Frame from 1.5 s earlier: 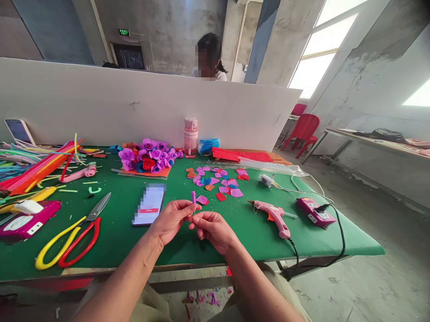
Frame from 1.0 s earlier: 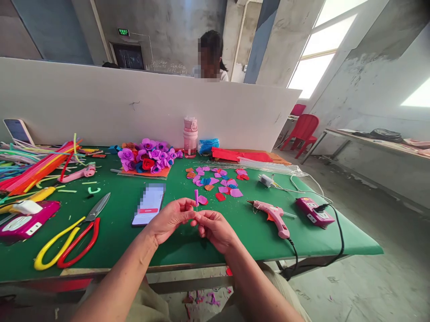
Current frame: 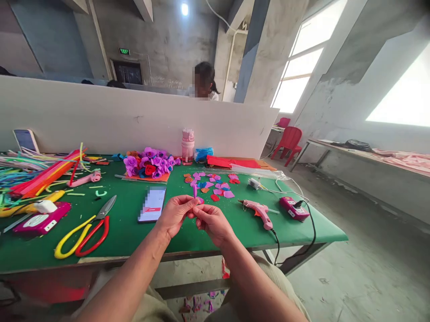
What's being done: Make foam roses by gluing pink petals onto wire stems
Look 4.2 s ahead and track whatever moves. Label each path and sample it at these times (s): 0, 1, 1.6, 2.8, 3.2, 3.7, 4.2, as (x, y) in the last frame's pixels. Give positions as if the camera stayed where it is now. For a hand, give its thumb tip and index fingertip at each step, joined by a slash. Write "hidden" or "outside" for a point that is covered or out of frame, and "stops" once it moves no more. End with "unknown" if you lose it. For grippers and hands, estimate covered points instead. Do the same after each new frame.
wire stem with pink foam bud: (195, 193) (220, 209) (194, 218) (206, 230) (209, 229) (201, 203) (182, 201)
left hand: (200, 201)/(199, 205) (208, 241)/(203, 243) (201, 226)/(199, 225) (208, 232)/(204, 236) (212, 237)/(207, 241) (206, 213)/(201, 217) (190, 205)/(189, 208)
right hand: (194, 208)/(191, 213) (219, 225)/(215, 224) (206, 231)/(204, 230) (216, 225)/(212, 222) (207, 234)/(207, 230) (238, 203)/(235, 203) (210, 210)/(209, 216)

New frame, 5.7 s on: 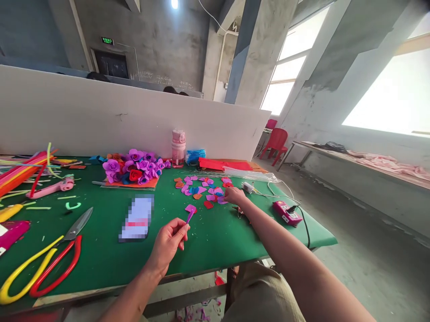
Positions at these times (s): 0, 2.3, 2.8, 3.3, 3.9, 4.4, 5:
wire stem with pink foam bud: (189, 218) (193, 216) (215, 216) (208, 221) (205, 225) stops
pink hot glue gun: (256, 219) (256, 219) (256, 219) (256, 216) (244, 218) (228, 238) (224, 240)
pink foam petal: (222, 200) (208, 232) (223, 241) (211, 243) (204, 246) stops
left hand: (191, 225)/(189, 233) (206, 225)/(201, 223) (225, 228)/(219, 231) (215, 235)/(208, 237) (205, 236)/(203, 241) (201, 236)/(201, 241) (200, 237)/(200, 242)
right hand: (224, 200)/(226, 198) (208, 231)/(211, 232) (221, 235)/(222, 239) (262, 223)/(266, 224) (252, 228)/(244, 228) (231, 252)/(236, 258) (232, 253)/(232, 254)

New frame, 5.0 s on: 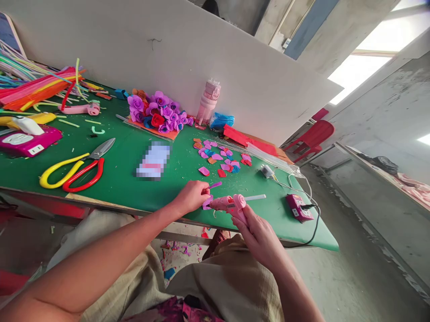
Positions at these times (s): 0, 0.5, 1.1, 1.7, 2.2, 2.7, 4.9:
wire stem with pink foam bud: (214, 186) (215, 186) (214, 186) (214, 186) (214, 186) (215, 187) (207, 153)
pink hot glue gun: (231, 206) (229, 206) (231, 205) (234, 203) (235, 204) (234, 205) (263, 193)
pink foam petal: (207, 203) (207, 203) (207, 203) (208, 204) (209, 203) (208, 204) (210, 176)
left hand: (207, 195)/(206, 200) (207, 195)/(206, 200) (207, 195)/(206, 200) (207, 196)/(206, 200) (207, 196)/(206, 200) (208, 196)/(206, 200) (213, 169)/(207, 171)
right hand: (237, 218)/(236, 219) (236, 218)/(233, 216) (237, 217)/(236, 219) (241, 216)/(235, 209) (241, 215)/(236, 206) (240, 218)/(240, 224) (259, 187)/(262, 190)

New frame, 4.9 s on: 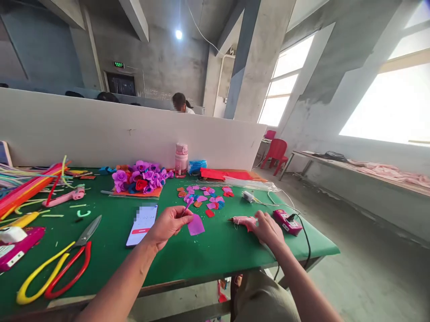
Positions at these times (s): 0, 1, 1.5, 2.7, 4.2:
wire stem with pink foam bud: (188, 206) (189, 211) (196, 214) (196, 218) (193, 223)
pink foam petal: (196, 225) (197, 210) (199, 210) (199, 212) (194, 213)
left hand: (196, 218)/(193, 221) (191, 219)/(188, 223) (201, 225)/(197, 228) (200, 225)/(197, 229) (191, 220)/(193, 216)
right hand: (245, 218)/(249, 220) (201, 208)/(201, 219) (204, 209)/(206, 220) (202, 210)/(202, 219) (191, 223)/(194, 216)

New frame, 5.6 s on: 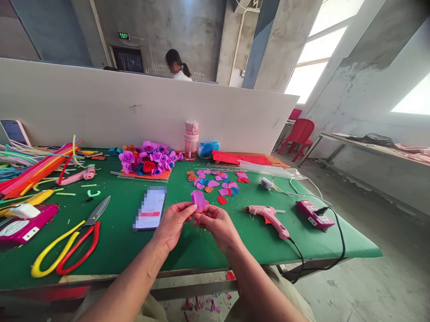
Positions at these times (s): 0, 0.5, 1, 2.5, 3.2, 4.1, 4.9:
wire stem with pink foam bud: (199, 210) (198, 209) (197, 207) (193, 204) stops
pink foam petal: (200, 200) (199, 201) (195, 198) (191, 198) (193, 194) (192, 198) (191, 197)
left hand: (198, 206)/(201, 206) (200, 206)/(200, 208) (199, 205)/(197, 208) (199, 209)/(194, 211) (196, 208)/(199, 207) (199, 210)/(192, 216) (199, 209)/(198, 212)
right hand: (196, 215)/(196, 213) (196, 215)/(197, 214) (196, 215)/(195, 216) (196, 216)/(195, 219) (199, 213)/(196, 217) (195, 218)/(193, 224) (197, 216)/(194, 221)

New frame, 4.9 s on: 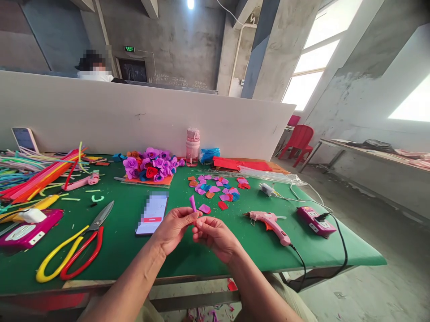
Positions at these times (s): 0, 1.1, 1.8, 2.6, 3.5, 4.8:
wire stem with pink foam bud: (194, 207) (197, 210) (203, 213) (193, 198) (199, 202) hidden
pink foam petal: (193, 202) (197, 206) (204, 208) (195, 194) (201, 199) hidden
pink foam petal: (234, 191) (234, 191) (234, 191) (234, 191) (239, 187) (198, 214)
left hand: (201, 214)/(199, 217) (206, 219)/(199, 221) (205, 220)/(205, 226) (193, 205)/(192, 210) (197, 208)/(195, 214) unknown
right hand: (198, 221)/(196, 226) (201, 227)/(197, 230) (200, 229)/(197, 228) (241, 179)/(239, 179) (239, 186)/(239, 182) (206, 207)/(205, 208)

